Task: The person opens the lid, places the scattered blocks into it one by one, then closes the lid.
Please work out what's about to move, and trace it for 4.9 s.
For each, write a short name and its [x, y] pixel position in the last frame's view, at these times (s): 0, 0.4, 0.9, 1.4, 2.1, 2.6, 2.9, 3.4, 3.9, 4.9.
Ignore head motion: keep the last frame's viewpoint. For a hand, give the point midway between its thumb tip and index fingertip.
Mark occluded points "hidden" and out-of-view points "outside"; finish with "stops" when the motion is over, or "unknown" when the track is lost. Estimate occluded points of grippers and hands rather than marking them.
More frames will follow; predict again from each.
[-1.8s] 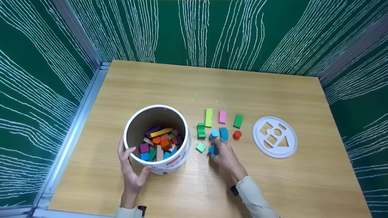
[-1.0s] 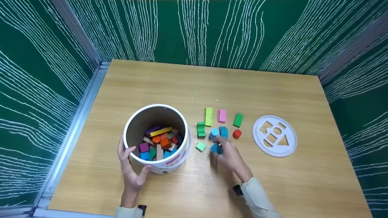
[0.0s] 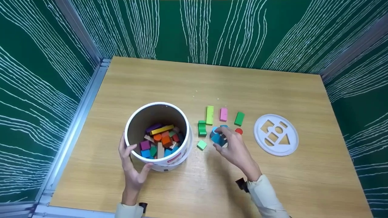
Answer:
blue triangular block: [218, 139] [218, 137] [216, 134] [212, 131] [205, 131] [197, 130] [195, 129] [187, 129] [181, 128] [172, 131]
right hand: [221, 138] [220, 136] [217, 132] [214, 130] [207, 129] [201, 129] [198, 128] [191, 128] [185, 127] [177, 130]

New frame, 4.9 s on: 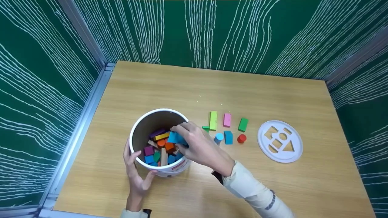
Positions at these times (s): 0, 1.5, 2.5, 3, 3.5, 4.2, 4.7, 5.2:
blue triangular block: [176, 138] hidden [183, 147] stops
right hand: [181, 138] [184, 139] [200, 137] [208, 137] [212, 140] [212, 144] stops

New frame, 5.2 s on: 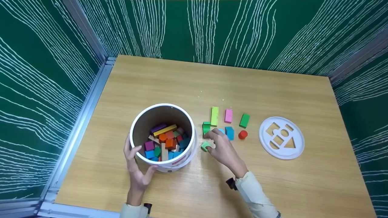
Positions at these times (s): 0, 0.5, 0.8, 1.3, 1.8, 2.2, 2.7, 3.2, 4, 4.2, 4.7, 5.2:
small light green block: [206, 147] [206, 147] [206, 147] [205, 147] [205, 148] [206, 149] [209, 145] [210, 143] [212, 139] [212, 138] [211, 132] [208, 130]
right hand: [212, 142] [210, 144] [210, 145] [210, 146] [212, 148] [212, 148] [214, 145] [214, 143] [216, 140] [216, 139] [215, 134] [211, 132]

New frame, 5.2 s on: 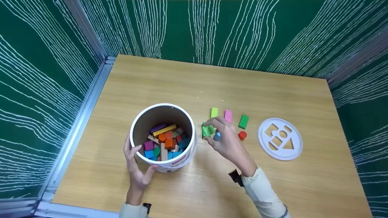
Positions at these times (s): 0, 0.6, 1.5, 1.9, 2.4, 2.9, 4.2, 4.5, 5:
small light green block: [209, 130] [205, 130] [193, 131] [187, 132] [181, 132] [177, 133] [178, 140] stops
right hand: [211, 132] [208, 131] [196, 132] [191, 132] [186, 133] [182, 135] [187, 134] [192, 132] [200, 130]

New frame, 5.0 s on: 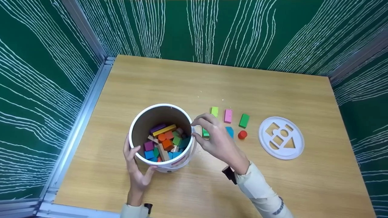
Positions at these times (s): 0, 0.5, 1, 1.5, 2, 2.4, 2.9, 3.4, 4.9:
right hand: [199, 130] [208, 129] [213, 132] [218, 134] [223, 134] [224, 134] stops

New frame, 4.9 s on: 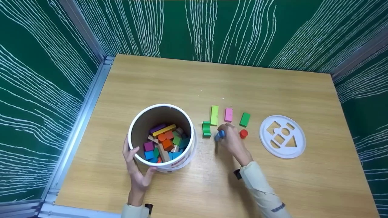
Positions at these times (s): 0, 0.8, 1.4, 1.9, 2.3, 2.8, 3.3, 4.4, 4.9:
light blue cylinder block: [220, 135] [223, 133] [223, 132] [222, 131] [223, 130] [223, 129] [221, 128] [208, 128] [199, 129]
right hand: [228, 133] [230, 131] [231, 129] [231, 128] [231, 129] [231, 129] [229, 128] [218, 128] [210, 130]

